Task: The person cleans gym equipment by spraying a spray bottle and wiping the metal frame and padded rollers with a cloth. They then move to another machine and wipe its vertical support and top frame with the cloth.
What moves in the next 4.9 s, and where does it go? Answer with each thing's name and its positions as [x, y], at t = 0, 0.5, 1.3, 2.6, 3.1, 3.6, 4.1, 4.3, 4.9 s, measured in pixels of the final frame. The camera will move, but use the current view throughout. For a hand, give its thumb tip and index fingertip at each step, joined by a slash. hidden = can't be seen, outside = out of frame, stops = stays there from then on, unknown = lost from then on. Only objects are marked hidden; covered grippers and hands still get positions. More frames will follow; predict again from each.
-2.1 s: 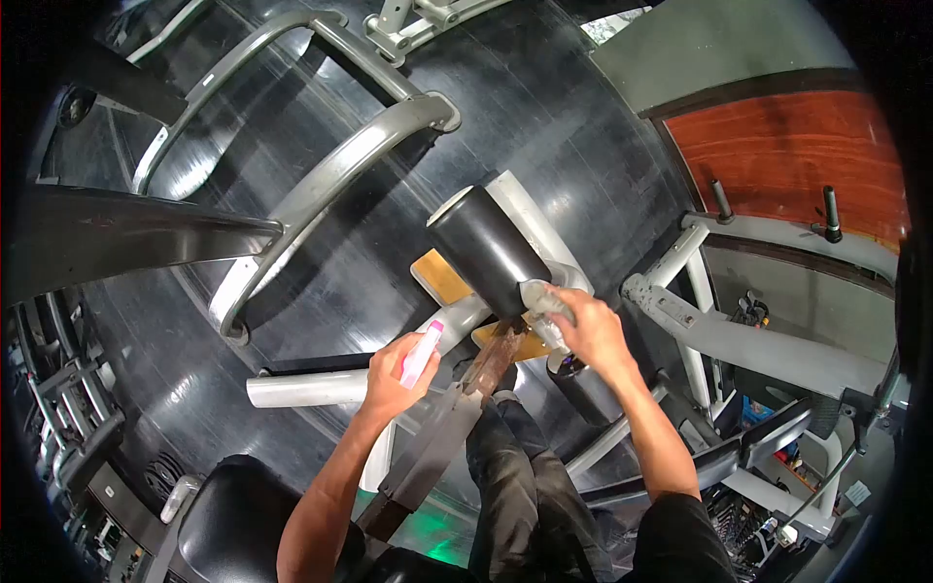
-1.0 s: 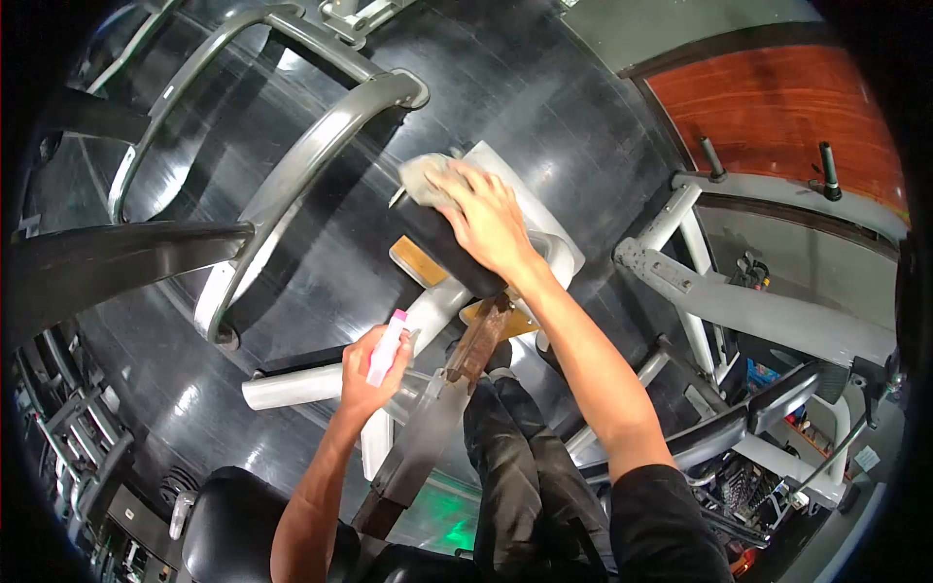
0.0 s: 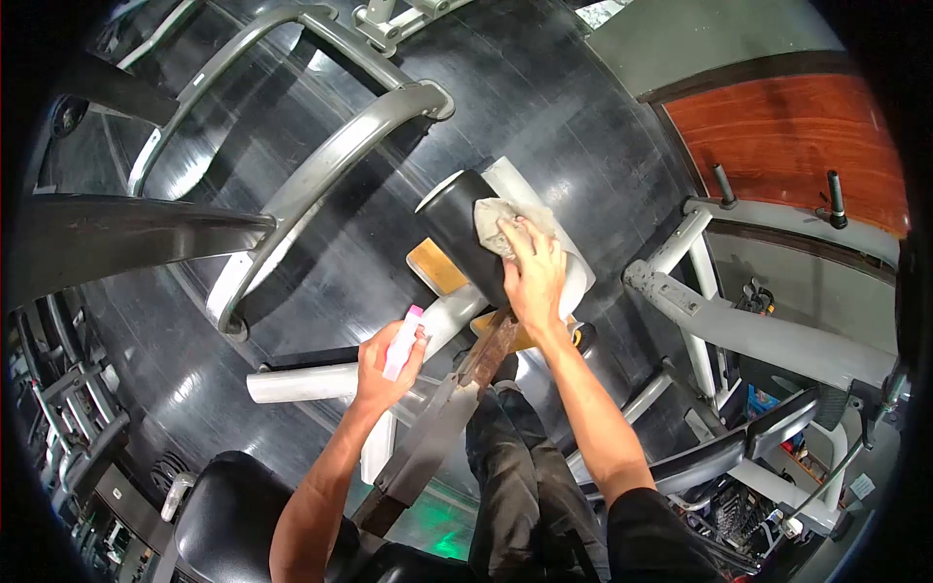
pink and white spray bottle: [402, 347] [400, 346] [400, 345] outside outside outside [813, 556] hidden hidden
beige cleaning cloth: [503, 226] [481, 226] [511, 209] [665, 534] [707, 575] [744, 569] [798, 507] [825, 477] [863, 462]
left hand: [420, 336]/[417, 330] [419, 331]/[417, 324] [420, 336]/[419, 331] outside outside outside [820, 541]/[825, 532] [845, 518]/[854, 501] unknown
right hand: [510, 256]/[503, 219] [494, 263]/[474, 226] [512, 234]/[511, 208] [690, 529]/[669, 519] [720, 573]/[718, 563] [754, 570]/[758, 555] [800, 515]/[803, 496] [827, 487]/[830, 463] [860, 471]/[865, 453]

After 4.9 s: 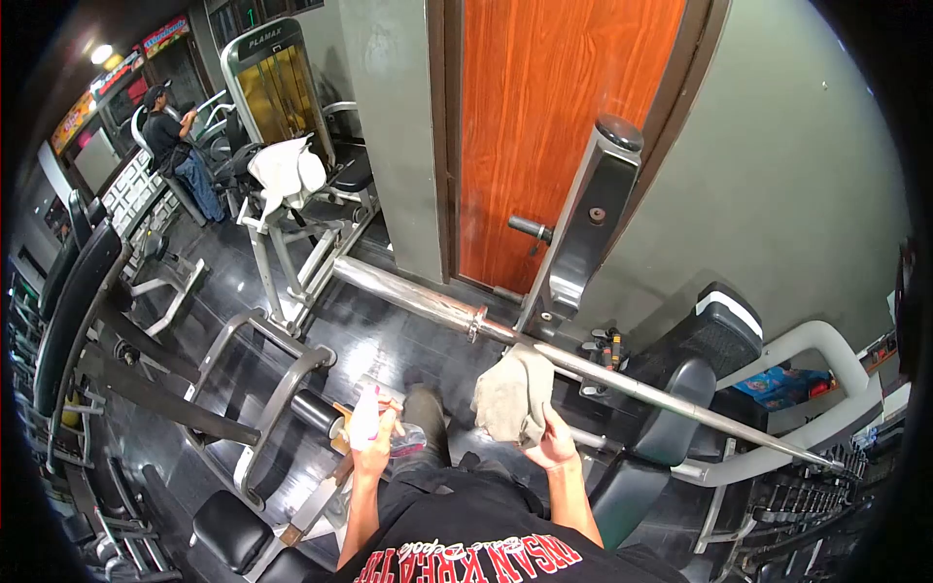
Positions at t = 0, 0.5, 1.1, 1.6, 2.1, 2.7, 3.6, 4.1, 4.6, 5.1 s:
pink and white spray bottle: [370, 423] [366, 342] [298, 230] [315, 192] [352, 177] [406, 174] [452, 167] [483, 157] [490, 170] [488, 159]
beige cleaning cloth: [513, 395] [489, 328] [416, 223] [405, 233] [420, 247] [435, 259] [414, 240] [430, 248] [441, 259] [519, 221]
left hand: [391, 408]/[386, 390] [385, 330]/[385, 318] [316, 231]/[323, 222] [325, 198]/[335, 190] [357, 189]/[371, 173] [393, 188]/[425, 182] [437, 173]/[455, 177] [479, 166]/[487, 161] [487, 180]/[501, 178] [480, 167]/[491, 164]
right hand: [550, 400]/[515, 386] [512, 336]/[487, 321] [438, 221]/[430, 213] [419, 239]/[418, 227] [431, 255]/[434, 244] [436, 274]/[447, 258] [396, 246]/[423, 250] [407, 255]/[434, 258] [424, 269]/[456, 270] [511, 204]/[528, 238]

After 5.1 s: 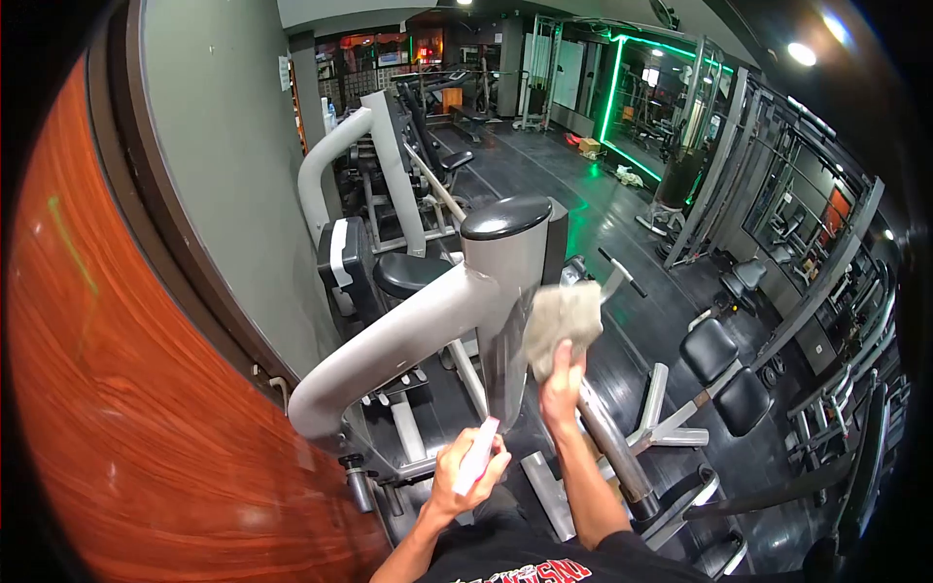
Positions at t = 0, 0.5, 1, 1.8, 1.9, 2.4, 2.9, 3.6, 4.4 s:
pink and white spray bottle: [477, 459] [430, 480] [434, 490] [424, 493] [416, 493] [418, 501] [421, 494] [434, 492] [424, 497]
beige cleaning cloth: [561, 326] [519, 306] [517, 322] [467, 235] [496, 213] [536, 322] [550, 254] [560, 233] [536, 349]
left hand: [501, 450]/[493, 437] [458, 472]/[449, 462] [462, 487]/[455, 468] [452, 486]/[442, 472] [441, 487]/[432, 473] [448, 494]/[439, 481] [452, 490]/[444, 474] [463, 486]/[455, 472] [449, 490]/[443, 479]
right hand: [562, 337]/[563, 315] [513, 319]/[520, 291] [499, 335]/[518, 309] [477, 254]/[458, 224] [511, 223]/[501, 195] [514, 325]/[533, 303] [530, 274]/[548, 240] [533, 257]/[552, 223] [520, 351]/[536, 341]

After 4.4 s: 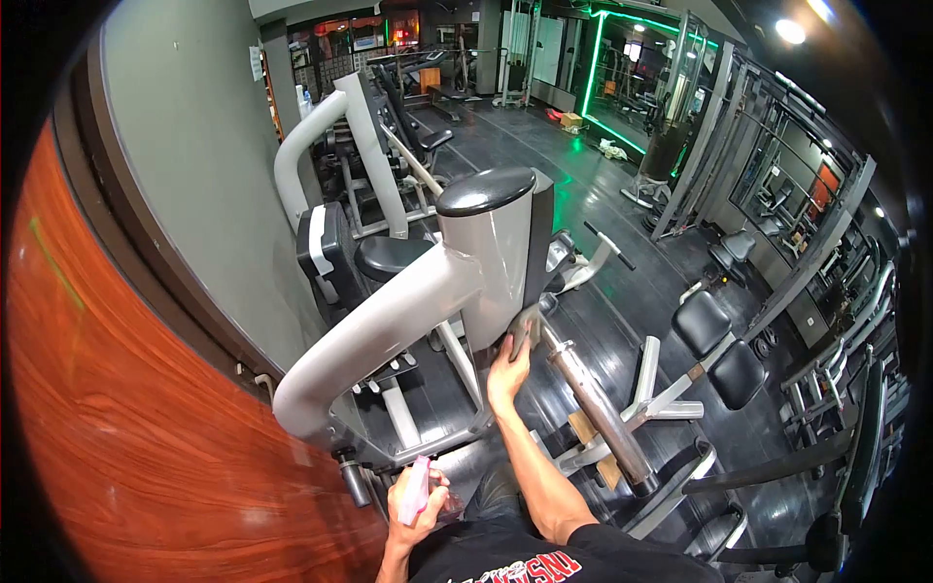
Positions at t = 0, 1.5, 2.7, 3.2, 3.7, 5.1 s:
pink and white spray bottle: [417, 493] [406, 501] [422, 502] [424, 502] [419, 505] [390, 506]
beige cleaning cloth: [525, 329] [522, 345] [542, 200] [531, 255] [511, 259] [429, 217]
left hand: [443, 484]/[436, 472] [432, 496]/[423, 481] [448, 494]/[439, 480] [449, 493]/[440, 480] [442, 496]/[433, 483] [425, 499]/[401, 471]
right hand: [509, 332]/[524, 320] [510, 350]/[530, 334] [514, 227]/[534, 182] [504, 271]/[526, 238] [493, 275]/[509, 241] [432, 254]/[400, 223]

